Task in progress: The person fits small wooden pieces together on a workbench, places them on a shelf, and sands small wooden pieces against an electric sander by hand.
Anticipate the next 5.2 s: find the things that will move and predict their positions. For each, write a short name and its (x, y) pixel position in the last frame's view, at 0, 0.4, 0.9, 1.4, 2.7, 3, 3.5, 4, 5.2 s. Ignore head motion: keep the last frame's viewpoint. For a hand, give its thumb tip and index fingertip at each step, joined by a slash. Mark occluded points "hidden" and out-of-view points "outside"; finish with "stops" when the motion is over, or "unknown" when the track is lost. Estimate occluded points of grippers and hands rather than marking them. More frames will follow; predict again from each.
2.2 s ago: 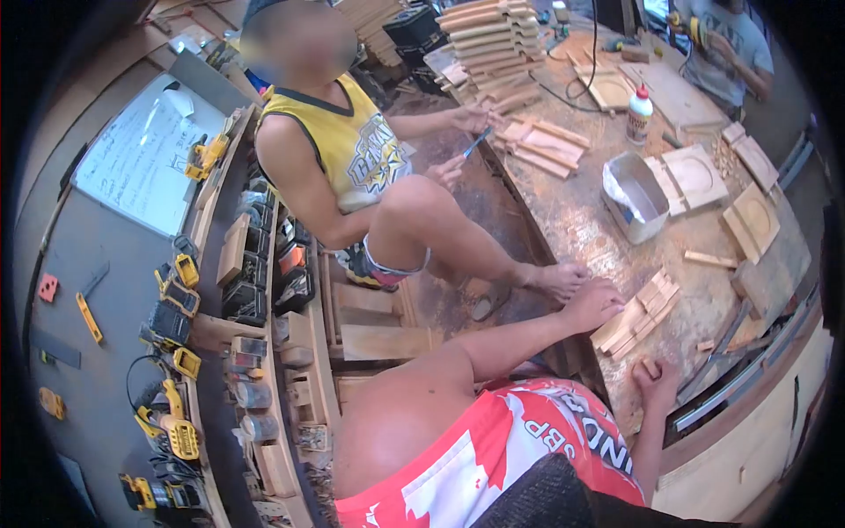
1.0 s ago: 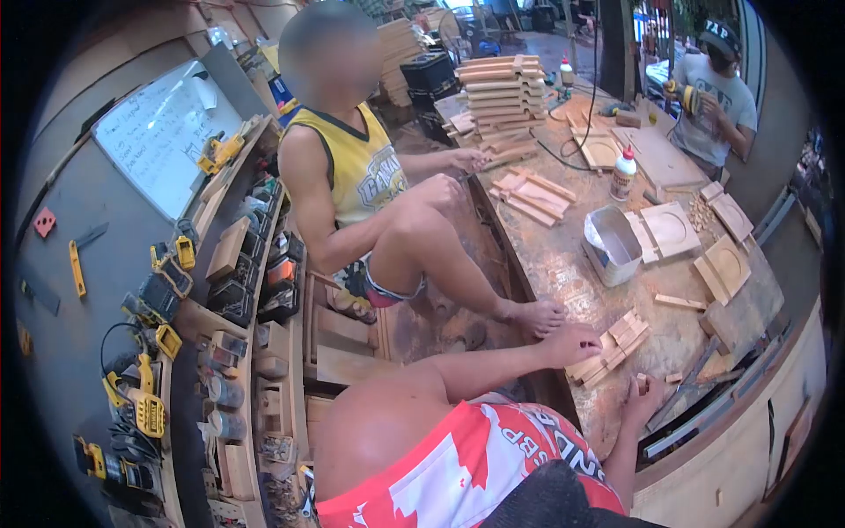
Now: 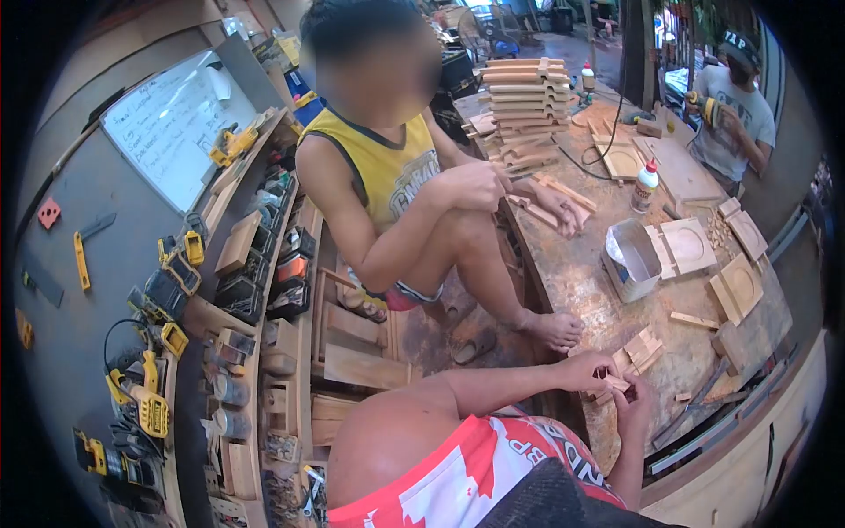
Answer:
small wooden strip: (617, 383) (613, 385) (611, 360) (621, 360) hidden hidden hidden hidden hidden
small wooden strip: (686, 402) (686, 402) (686, 402) (686, 402) (686, 402) (676, 419) (665, 453) (648, 383) (662, 346)
left hand: (607, 383)/(612, 373) (606, 386)/(611, 375) (609, 360)/(604, 357) (621, 368)/(616, 362) (610, 374)/(623, 358) (602, 379)/(611, 364) (617, 406)/(618, 399) (604, 360)/(598, 358) (610, 367)/(612, 360)
right hand: (614, 388)/(625, 373) (616, 389)/(624, 377) (620, 396)/(632, 388) (616, 397)/(632, 387) (631, 407)/(645, 396) (643, 412)/(650, 404) (623, 413)/(632, 399) (619, 413)/(633, 402) (640, 401)/(652, 393)

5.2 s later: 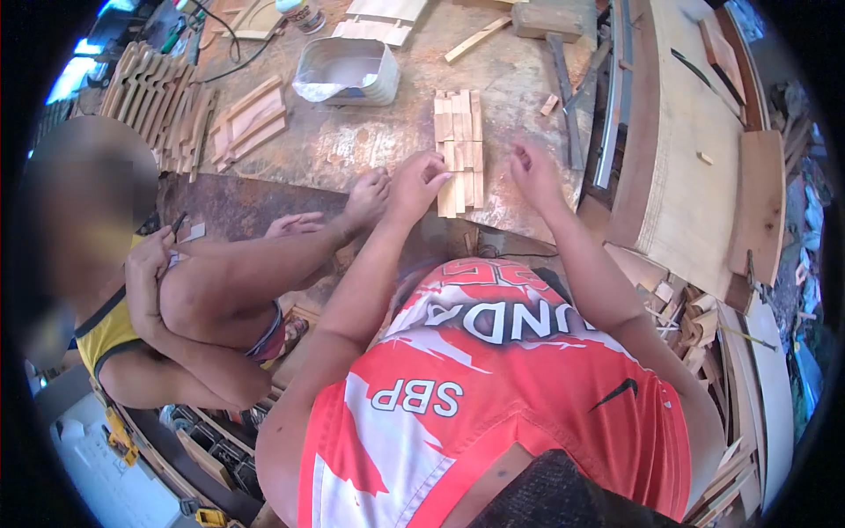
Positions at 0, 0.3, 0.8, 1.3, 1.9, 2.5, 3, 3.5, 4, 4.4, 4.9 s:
short wooden block: (549, 104) (547, 100) (462, 160) (439, 162) hidden hidden hidden hidden hidden hidden hidden
left hand: (448, 172)/(440, 166) (435, 170)/(428, 164) (450, 160)/(441, 136) (423, 158)/(418, 144) (420, 157)/(419, 151) (441, 152)/(433, 150) (442, 162)/(435, 142) (445, 163)/(436, 147) (495, 163)/(485, 116) stops
right hand: (513, 159)/(515, 140) (543, 103)/(548, 95) (462, 173)/(456, 149) (465, 189)/(455, 158) (500, 209)/(495, 192) (520, 208)/(519, 196) (517, 208)/(518, 199) (515, 214)/(516, 204) (514, 220)/(516, 214) stops

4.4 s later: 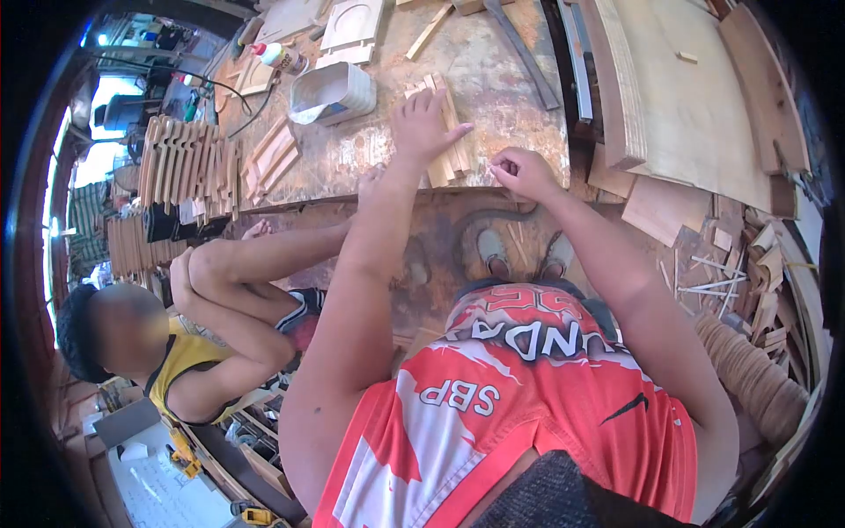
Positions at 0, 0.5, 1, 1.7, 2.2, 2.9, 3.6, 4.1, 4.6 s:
stack of small wooden strips: (445, 129) (445, 129) (438, 128) (447, 128) (442, 140) (457, 154) (462, 168) (419, 214) (415, 262)
left hand: (468, 124)/(442, 83) (462, 120)/(433, 84) (415, 120)/(413, 124) (422, 119)/(428, 124) (423, 134)/(430, 134) (445, 152)/(443, 147) (449, 183)/(433, 186) (404, 237)/(400, 233) (400, 279)/(392, 264)
right hand: (495, 167)/(497, 162) (493, 166)/(496, 163) (449, 109)/(456, 107) (441, 108)/(452, 117) (438, 119)/(445, 127) (463, 134)/(469, 141) (458, 161)/(452, 174) (405, 215)/(404, 219) (382, 262)/(384, 265)

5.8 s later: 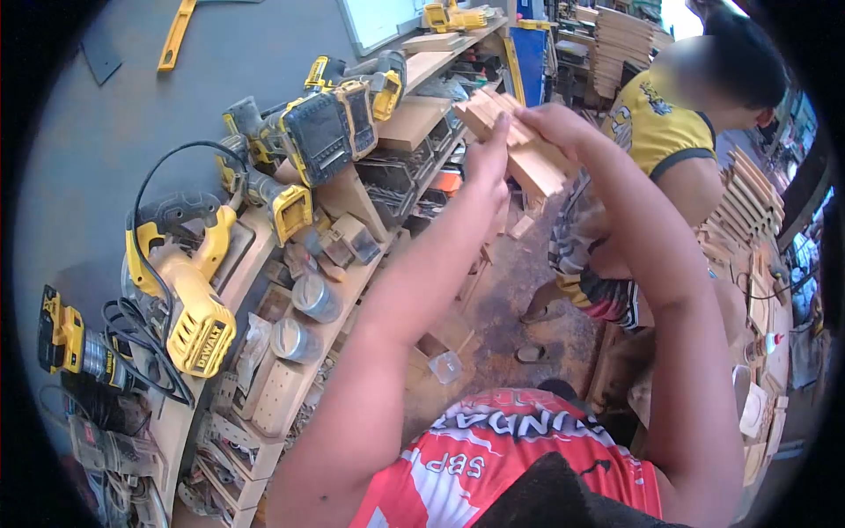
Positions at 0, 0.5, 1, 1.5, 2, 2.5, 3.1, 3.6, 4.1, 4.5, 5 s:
stack of small wooden strips: (518, 140) (467, 66) (426, 51) (415, 50) (413, 54) (412, 58) (418, 57) (421, 56) (422, 54) (421, 48) (414, 50)
left hand: (500, 111)/(498, 125) (442, 38)/(447, 58) (401, 34)/(405, 51) (402, 41)/(400, 42) (399, 45)/(395, 56) (395, 52)/(387, 59) (397, 42)/(379, 53) (404, 40)/(376, 55) (401, 36)/(376, 54) (449, 43)/(411, 35) (448, 55)/(414, 37)
right hand: (516, 109)/(519, 128) (454, 42)/(458, 54) (414, 35)/(422, 45) (408, 36)/(412, 45) (406, 41)/(409, 49) (406, 41)/(409, 50) (403, 33)/(404, 48) (404, 32)/(403, 48) (415, 26)/(406, 47) (420, 23)/(407, 47) (431, 21)/(413, 39)

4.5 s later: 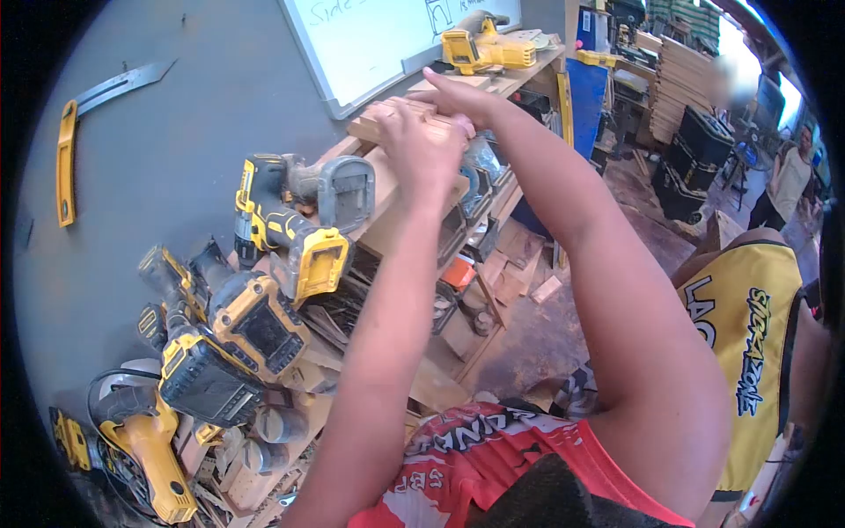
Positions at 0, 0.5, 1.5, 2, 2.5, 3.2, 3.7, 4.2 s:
stack of small wooden strips: (416, 124) (404, 128) (380, 125) (406, 137) (406, 137) (406, 137) hidden hidden
left hand: (460, 120)/(399, 100) (459, 140)/(404, 103) (435, 116)/(386, 107) (437, 113)/(396, 104) (427, 480)/(489, 450) unknown
right hand: (423, 71)/(407, 104) (440, 68)/(416, 92) (438, 124)/(447, 93) (427, 127)/(431, 101) (495, 205)/(523, 199) (454, 500)/(460, 477) outside outside

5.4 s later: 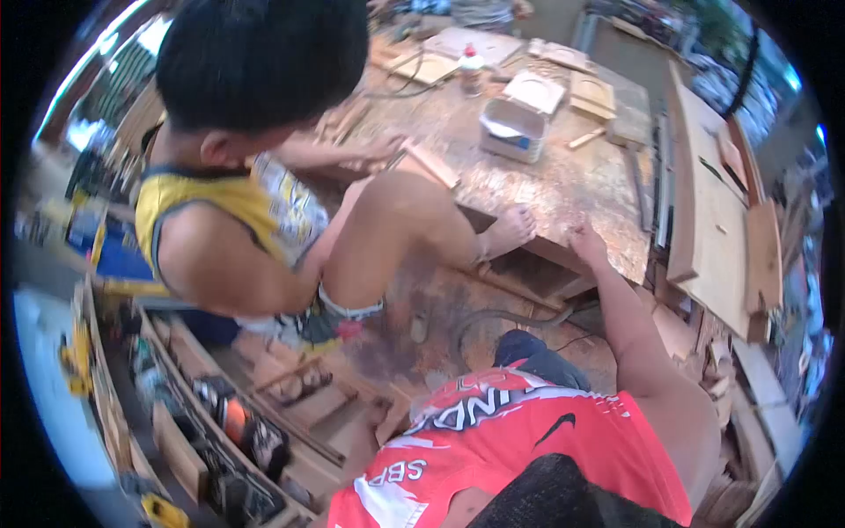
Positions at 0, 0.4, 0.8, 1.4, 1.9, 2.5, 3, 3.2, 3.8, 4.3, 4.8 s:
left hand: (391, 399)/(391, 399) (376, 365)/(378, 362) (401, 352)/(401, 354) (383, 383)/(373, 387) (330, 377)/(333, 384) (293, 334)/(300, 337) (276, 340)/(286, 344) (285, 351)/(294, 356) (276, 312)/(278, 312) (254, 300)/(256, 300) (219, 226)/(223, 226)
right hand: (571, 230)/(579, 227) (573, 227)/(581, 226) (560, 212)/(564, 212) (555, 208)/(563, 208) (553, 215)/(561, 213) (515, 320)/(538, 307) (478, 305)/(492, 299) (464, 317)/(478, 314) (426, 357)/(439, 360) (367, 318)/(376, 321) (294, 282)/(302, 290)

